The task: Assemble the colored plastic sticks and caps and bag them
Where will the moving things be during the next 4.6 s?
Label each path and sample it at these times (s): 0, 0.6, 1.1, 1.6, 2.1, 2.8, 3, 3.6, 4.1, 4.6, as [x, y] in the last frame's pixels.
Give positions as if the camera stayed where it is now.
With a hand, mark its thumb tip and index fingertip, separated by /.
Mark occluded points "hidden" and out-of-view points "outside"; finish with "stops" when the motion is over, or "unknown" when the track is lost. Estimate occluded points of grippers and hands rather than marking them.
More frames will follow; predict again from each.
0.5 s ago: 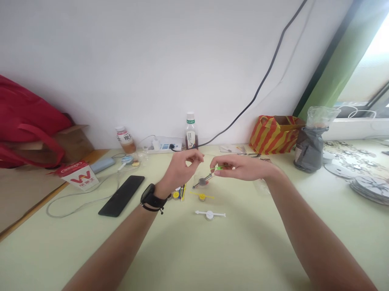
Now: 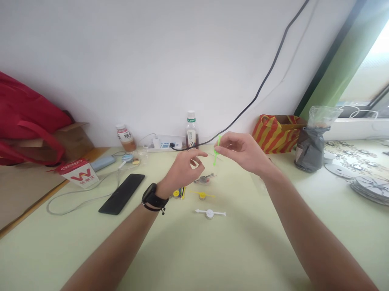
clear zip bag of plastic spinners: [205, 175] [205, 174] [204, 174] [203, 179] [205, 177] [202, 175] [200, 177] [210, 161] [211, 171] [211, 176]
green assembled spinner: [217, 150] [214, 157] [213, 163] [215, 175] [214, 179] [210, 175] [207, 180] [215, 159] [218, 174] [219, 179]
left hand: [200, 166]/[209, 157] [203, 162]/[209, 153] [204, 167]/[206, 168] [208, 163]/[212, 166] [210, 162]/[212, 165] [207, 159]/[211, 161] [206, 158]/[208, 161] [207, 162]/[194, 135] [217, 180]/[217, 176] [216, 181]/[218, 177]
right hand: [216, 149]/[219, 152] [219, 157]/[216, 160] [221, 157]/[211, 160] [220, 164]/[213, 171] [216, 165]/[217, 173] [217, 167]/[208, 169] [215, 170]/[209, 172] [222, 155]/[217, 158] [216, 160]/[216, 164] [217, 172]/[218, 172]

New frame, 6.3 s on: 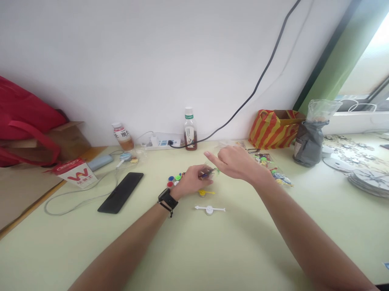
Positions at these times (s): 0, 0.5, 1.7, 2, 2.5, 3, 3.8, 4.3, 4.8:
yellow assembled spinner: [202, 192] [202, 192] [209, 175] [216, 147] [212, 155] [206, 169] [205, 173] hidden hidden
white assembled spinner: [209, 209] [209, 209] [209, 209] [209, 209] [209, 209] [209, 209] [213, 172] [216, 145] [204, 166]
right hand: [206, 156]/[227, 170] [207, 160]/[223, 173] [210, 174]/[203, 171] [220, 136]/[219, 139] [218, 146]/[213, 150] [214, 156]/[211, 159] [204, 206]/[206, 214] [216, 140]/[213, 143] [212, 158]/[206, 160]

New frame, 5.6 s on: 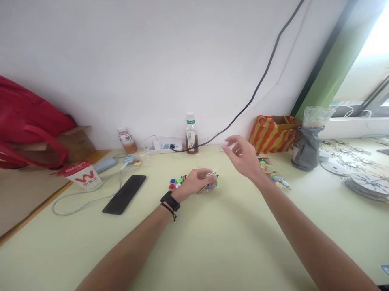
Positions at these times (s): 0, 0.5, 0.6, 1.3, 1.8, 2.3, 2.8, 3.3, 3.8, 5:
clear zip bag of plastic spinners: [208, 184] [210, 212] [210, 212] [206, 210] [208, 207] [207, 207] [207, 205] [208, 203] [209, 203] [210, 211]
green assembled spinner: [216, 183] [216, 210] [217, 211] [215, 209] [217, 206] [217, 205] [216, 206] [216, 202] [218, 203] [219, 209]
white assembled spinner: [210, 175] [210, 201] [209, 202] [208, 199] [209, 198] [208, 198] [208, 197] [209, 194] [209, 195] [210, 201]
left hand: [219, 179]/[218, 179] [214, 191]/[216, 195] [212, 188]/[213, 193] [208, 186]/[207, 191] [207, 185]/[208, 187] [198, 180]/[201, 179] [203, 185]/[201, 175] [201, 183]/[202, 181] [203, 185]/[202, 183] [207, 191]/[207, 192]
right hand: [225, 148]/[226, 147] [215, 189]/[215, 178] [214, 190]/[214, 179] [214, 195]/[214, 190] [218, 188]/[219, 190] [221, 181]/[217, 180] [216, 186]/[215, 182] [217, 184]/[215, 182] [216, 184]/[217, 183] [213, 194]/[214, 197]

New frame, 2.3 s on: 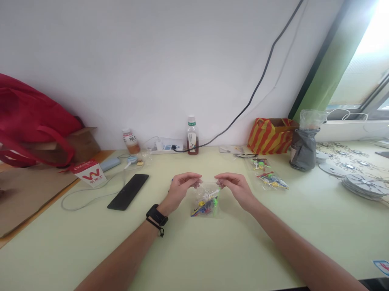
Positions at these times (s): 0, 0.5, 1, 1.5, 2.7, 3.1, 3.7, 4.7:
clear zip bag of plastic spinners: [206, 200] [206, 198] [208, 197] [209, 198] [209, 205] [210, 204] [228, 176] [235, 166]
left hand: [198, 178]/[201, 177] [203, 182]/[201, 174] [201, 181]/[202, 180] [202, 183]/[202, 181] [206, 189]/[207, 190] [206, 189]/[205, 192] [185, 168]/[187, 180] [184, 168]/[185, 181]
right hand: [220, 179]/[216, 178] [215, 183]/[214, 180] [217, 182]/[214, 180] [215, 182]/[216, 182] [212, 191]/[213, 194] [219, 192]/[220, 195] [226, 178]/[224, 181] [245, 169]/[245, 167]

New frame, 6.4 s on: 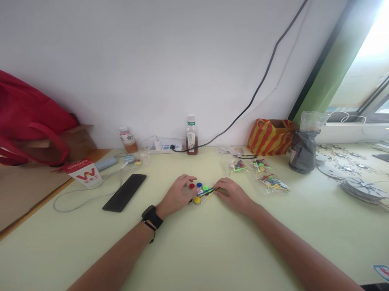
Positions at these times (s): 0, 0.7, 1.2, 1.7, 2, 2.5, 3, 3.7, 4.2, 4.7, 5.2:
blue round cap: [199, 185] [199, 185] [199, 185] [199, 185] [199, 185] [199, 185] [202, 178] [204, 190] [206, 199] stops
black round cap: [169, 192] [169, 192] [169, 192] [169, 192] [169, 192] [188, 196] hidden hidden [177, 188] stops
yellow round cap: [198, 200] [198, 200] [198, 200] [198, 200] [198, 200] [198, 200] [193, 184] [190, 183] stops
black plastic arrow stick: [210, 192] [213, 201] [213, 201] [213, 201] [213, 201] [215, 194] [213, 194] [214, 194] [217, 188] stops
yellow plastic arrow stick: [208, 197] [216, 205] [216, 205] [216, 205] [216, 205] [211, 195] [210, 195] [211, 196] hidden hidden hidden
green plastic arrow stick: hidden [202, 195] [193, 188] [185, 182] [181, 178] [184, 188] hidden hidden [184, 184] stops
left hand: [197, 190]/[199, 182] [196, 189]/[200, 191] [202, 202]/[205, 201] [196, 189]/[198, 193] [179, 178]/[180, 182] [196, 194]/[198, 183] [199, 194]/[204, 184] [196, 190]/[206, 183] [208, 205]/[214, 198] [209, 207]/[211, 202] [210, 208]/[213, 205]

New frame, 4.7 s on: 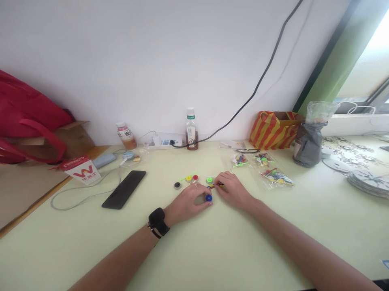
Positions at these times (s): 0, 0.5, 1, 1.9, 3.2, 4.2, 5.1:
blue round cap: [208, 197] [209, 198] [207, 194] [208, 187] [210, 190] [208, 185] [208, 185]
blue plastic arrow stick: hidden hidden [213, 175] [204, 190] [208, 195] [209, 189] [209, 189]
left hand: [211, 203]/[212, 198] [212, 204]/[214, 200] [211, 200]/[211, 196] [212, 193]/[214, 186] [212, 195]/[212, 192] [208, 189]/[207, 185] [208, 187]/[208, 186]
right hand: [219, 186]/[216, 187] [216, 186]/[215, 187] [219, 178]/[220, 180] [212, 190]/[215, 187] [216, 181]/[214, 180] [213, 187]/[215, 186] [215, 187]/[212, 173]

